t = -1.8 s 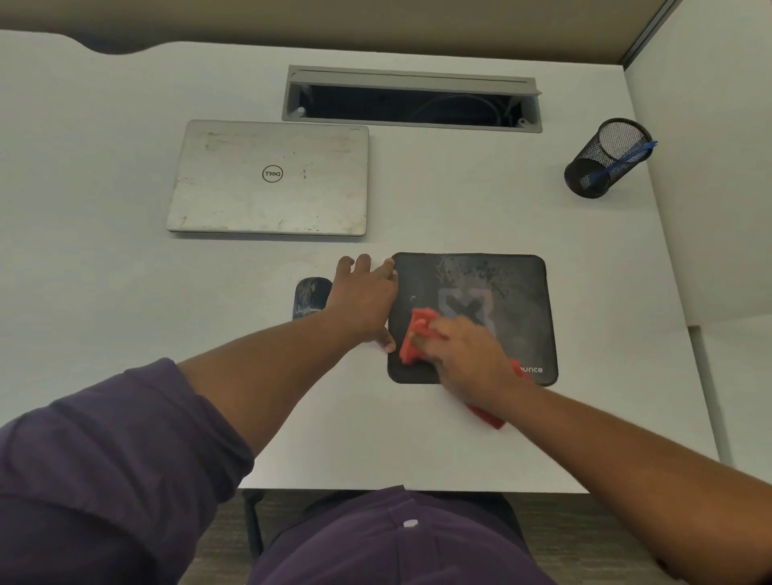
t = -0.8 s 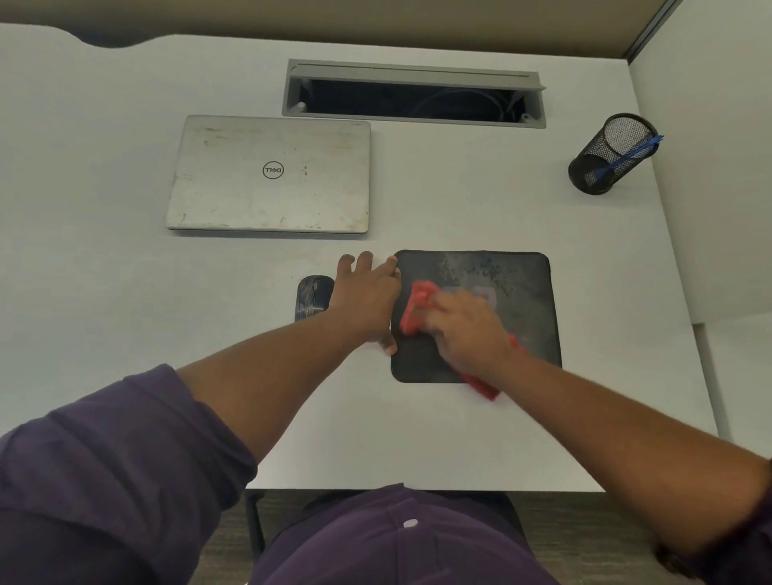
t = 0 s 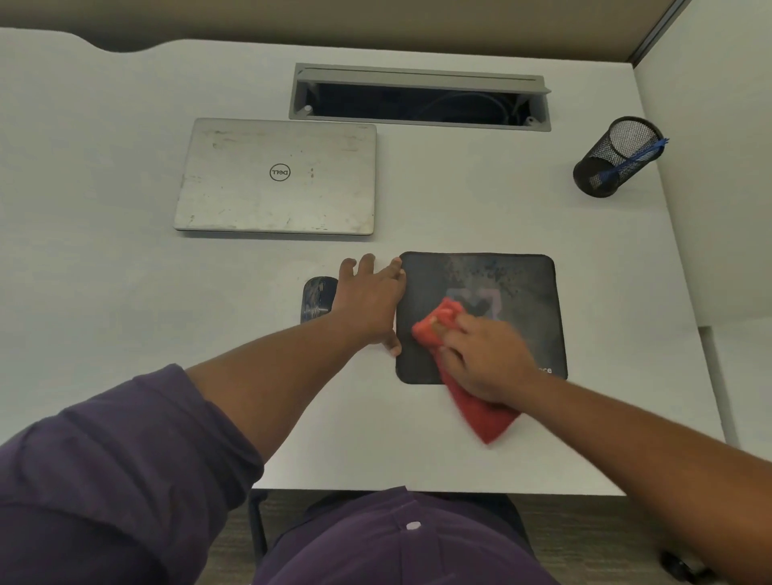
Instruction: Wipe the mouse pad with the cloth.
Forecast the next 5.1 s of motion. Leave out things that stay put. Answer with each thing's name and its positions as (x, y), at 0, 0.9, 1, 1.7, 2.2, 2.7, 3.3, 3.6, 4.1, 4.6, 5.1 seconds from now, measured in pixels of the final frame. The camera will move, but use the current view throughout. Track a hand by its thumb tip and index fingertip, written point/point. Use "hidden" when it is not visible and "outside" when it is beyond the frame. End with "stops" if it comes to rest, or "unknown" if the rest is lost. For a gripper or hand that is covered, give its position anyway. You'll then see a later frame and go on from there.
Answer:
red cloth: (468, 374) (455, 330) (435, 355) (452, 368) (449, 379) (451, 306) (454, 322) (451, 322) (439, 374) (396, 396) (299, 378)
left hand: (398, 356)/(395, 276) (398, 358)/(394, 280) (398, 356)/(395, 278) (398, 357)/(394, 282) (398, 355)/(394, 281) (399, 357)/(396, 279) (401, 354)/(397, 273) (401, 354)/(398, 274) (400, 352)/(398, 268) (326, 322)/(314, 292) (280, 329)/(296, 323)
right hand: (444, 346)/(434, 324) (435, 302)/(435, 286) (420, 318)/(423, 299) (441, 340)/(443, 315) (436, 392)/(435, 342) (429, 284)/(438, 256) (432, 311)/(429, 285) (427, 310)/(427, 284) (415, 354)/(412, 335) (377, 353)/(376, 331) (286, 355)/(313, 318)

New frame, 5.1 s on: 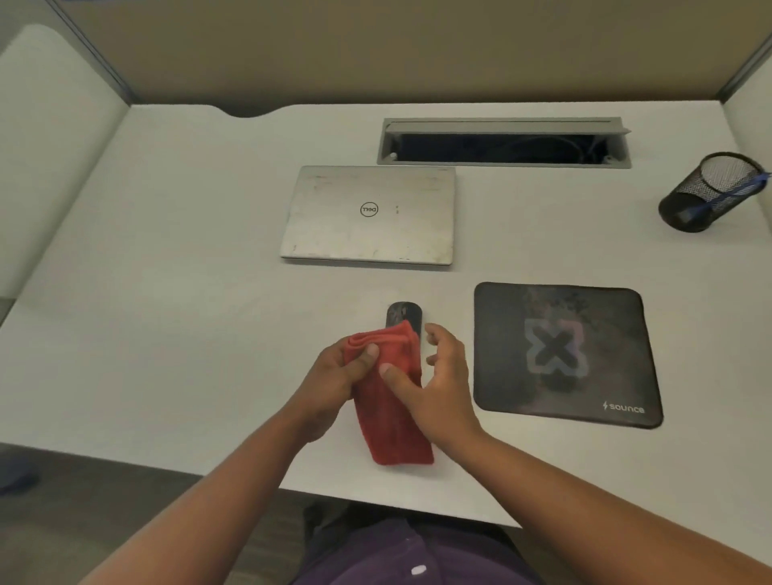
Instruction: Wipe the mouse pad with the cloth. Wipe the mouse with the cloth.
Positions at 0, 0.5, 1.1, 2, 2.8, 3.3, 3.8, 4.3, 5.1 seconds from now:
red cloth: (390, 392) (364, 397) (336, 375) (346, 385) (352, 379) (354, 380) (365, 397) stops
left hand: (374, 345)/(386, 342) (391, 370)/(369, 343) (367, 349)/(362, 328) (398, 369)/(399, 360) (399, 359)/(402, 349) (393, 342)/(400, 329) (388, 355)/(390, 348) (403, 363)/(387, 353) (383, 342)/(378, 346)
right hand: (382, 368)/(403, 337) (381, 379)/(377, 360) (410, 370)/(413, 306) (402, 372)/(410, 318) (402, 367)/(409, 322) (401, 368)/(408, 322) (401, 369)/(409, 322) (415, 363)/(411, 322) (425, 346)/(413, 324)

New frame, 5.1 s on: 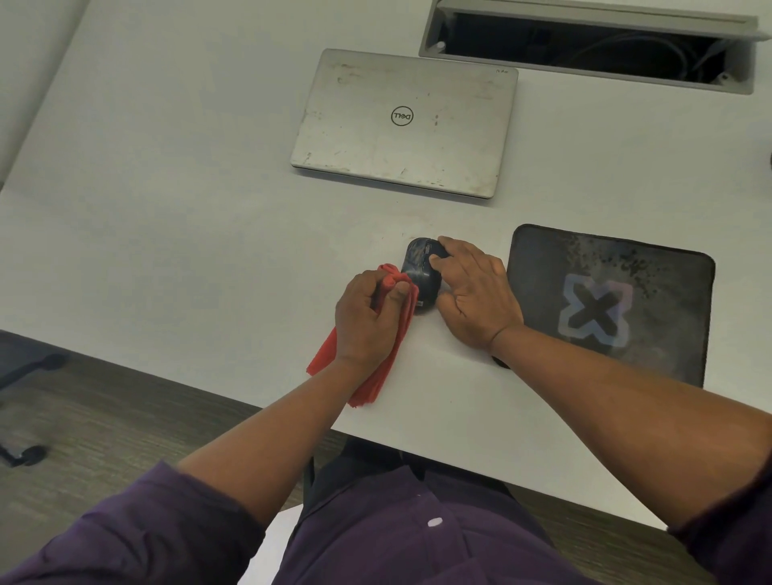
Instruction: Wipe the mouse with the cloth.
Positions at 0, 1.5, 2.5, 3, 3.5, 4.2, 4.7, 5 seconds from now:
red cloth: (370, 338) (359, 334) (370, 309) (375, 306) (387, 303) (389, 307) (389, 300) (386, 301)
left hand: (400, 281)/(394, 284) (411, 322)/(415, 312) (407, 294)/(392, 258) (414, 259)/(396, 264) (415, 250)/(403, 250) (417, 267)/(414, 258) (422, 246)/(415, 245) (422, 258)/(413, 254)
right hand: (447, 290)/(436, 263) (439, 276)/(435, 262) (438, 276)/(435, 262) (410, 308)/(433, 258) stops

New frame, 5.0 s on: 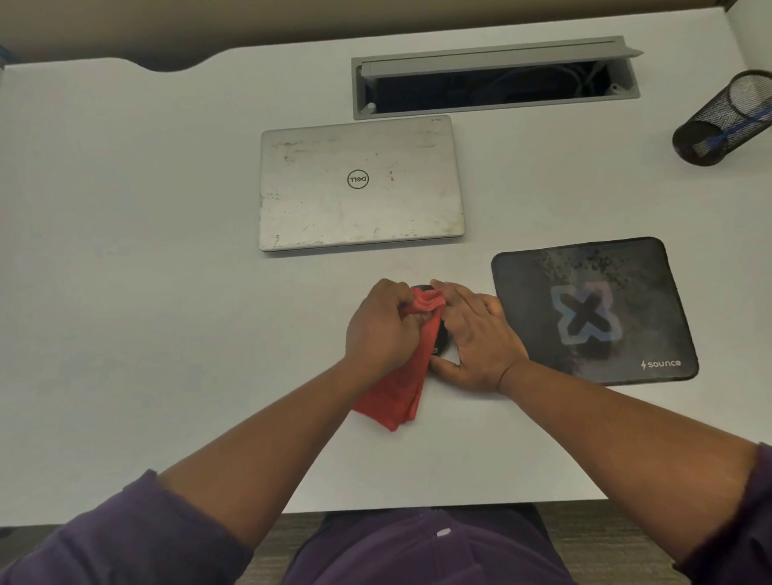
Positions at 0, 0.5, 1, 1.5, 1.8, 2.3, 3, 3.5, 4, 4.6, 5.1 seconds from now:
red cloth: (402, 362) (403, 354) (401, 345) (400, 356) (399, 346) (393, 366) (474, 358) (525, 332) (479, 332) (472, 324) (477, 337)
left hand: (423, 310)/(414, 310) (419, 296)/(408, 302) (419, 285)/(408, 292) (419, 307)/(412, 307) (411, 287)/(405, 293) (388, 307)/(377, 317) (445, 320)/(448, 315) (439, 339)/(421, 310) (435, 340)/(431, 337) (436, 337)/(429, 325) (434, 338)/(429, 330)
right hand: (423, 354)/(428, 302) (422, 355)/(427, 300) (423, 356)/(430, 300) (423, 357)/(429, 302) (425, 356)/(432, 302) (425, 352)/(434, 301) (452, 362)/(455, 303) (487, 294)/(483, 293) (435, 315)/(425, 298) (446, 300)/(422, 297) (441, 313)/(421, 308)

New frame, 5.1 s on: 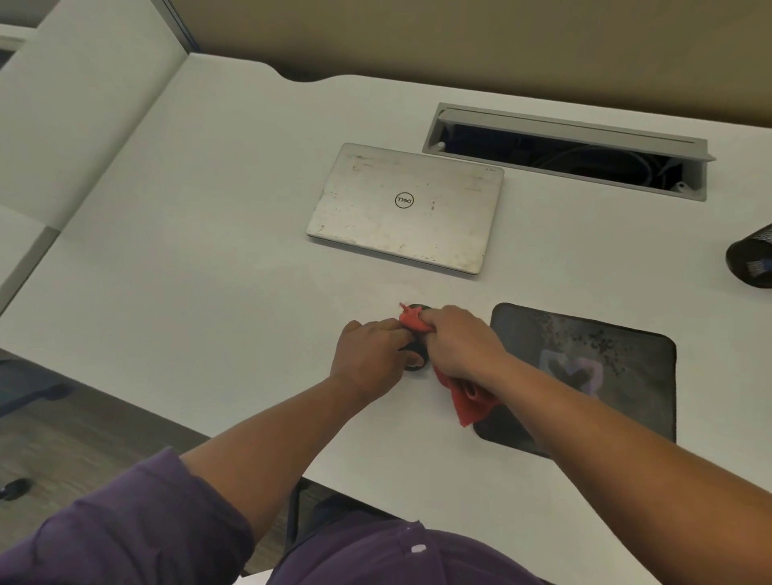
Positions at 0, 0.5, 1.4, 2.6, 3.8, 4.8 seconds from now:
red cloth: (454, 365) (475, 342) (467, 315) (432, 302) (410, 301) (452, 322)
right hand: (428, 332)/(413, 323) (442, 299)/(452, 296) (466, 303)/(480, 283) (444, 322)/(432, 327) (426, 320)/(412, 323) (470, 332)/(441, 329)

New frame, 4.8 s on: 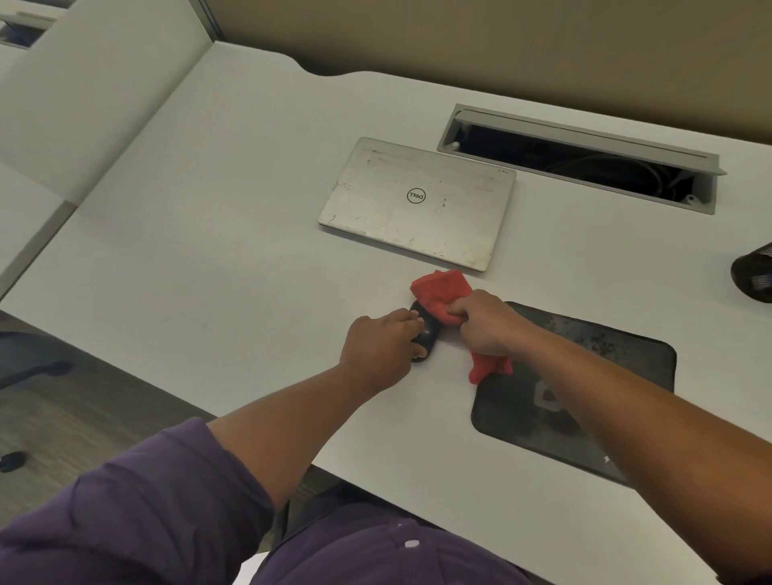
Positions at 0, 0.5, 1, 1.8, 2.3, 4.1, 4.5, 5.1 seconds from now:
red cloth: (456, 316) (442, 295) (411, 285) (448, 292) (454, 354) (405, 295) (391, 317) (378, 338)
left hand: (414, 344)/(415, 332) (411, 346)/(415, 331) (412, 344)/(420, 332) (414, 345)/(417, 330) (415, 345)/(416, 332) (400, 310)/(430, 296) (394, 321)/(413, 302) (379, 356)/(395, 321)
right hand: (473, 326)/(445, 323) (455, 322)/(447, 308) (427, 315)/(424, 310) (452, 338)/(439, 315) (437, 380)/(429, 371) (399, 358)/(423, 325) (395, 359)/(424, 330) (429, 345)/(432, 331)

